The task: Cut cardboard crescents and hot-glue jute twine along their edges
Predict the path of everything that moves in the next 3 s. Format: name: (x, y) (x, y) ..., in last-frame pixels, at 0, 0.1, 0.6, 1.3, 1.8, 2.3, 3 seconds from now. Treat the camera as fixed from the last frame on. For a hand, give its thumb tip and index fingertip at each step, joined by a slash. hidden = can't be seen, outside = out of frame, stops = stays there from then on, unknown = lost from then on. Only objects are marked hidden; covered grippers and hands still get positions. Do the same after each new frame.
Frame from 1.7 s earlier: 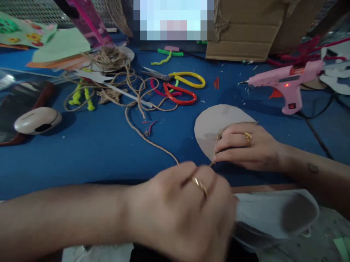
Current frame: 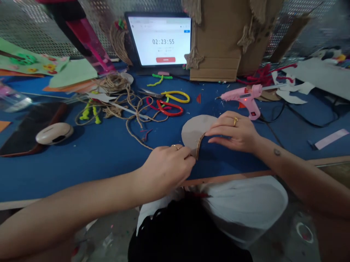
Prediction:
cardboard crescent: (194, 131) (195, 132) (191, 128) (173, 148) (171, 135) (170, 134) (162, 97)
jute twine strand: (145, 145) (143, 145) (162, 148) (130, 132) (125, 124) (139, 114) (135, 129)
left hand: (190, 165)/(186, 166) (189, 161)/(185, 164) (175, 124)/(174, 126) (149, 100)/(148, 105) (138, 91)/(138, 106) (160, 136)/(163, 118) (148, 103)/(146, 108)
right hand: (209, 141)/(207, 135) (211, 143)/(207, 136) (194, 131)/(192, 125) (162, 127)/(169, 129) (161, 118)/(163, 118) (161, 113)/(170, 116) (194, 68)/(182, 79)

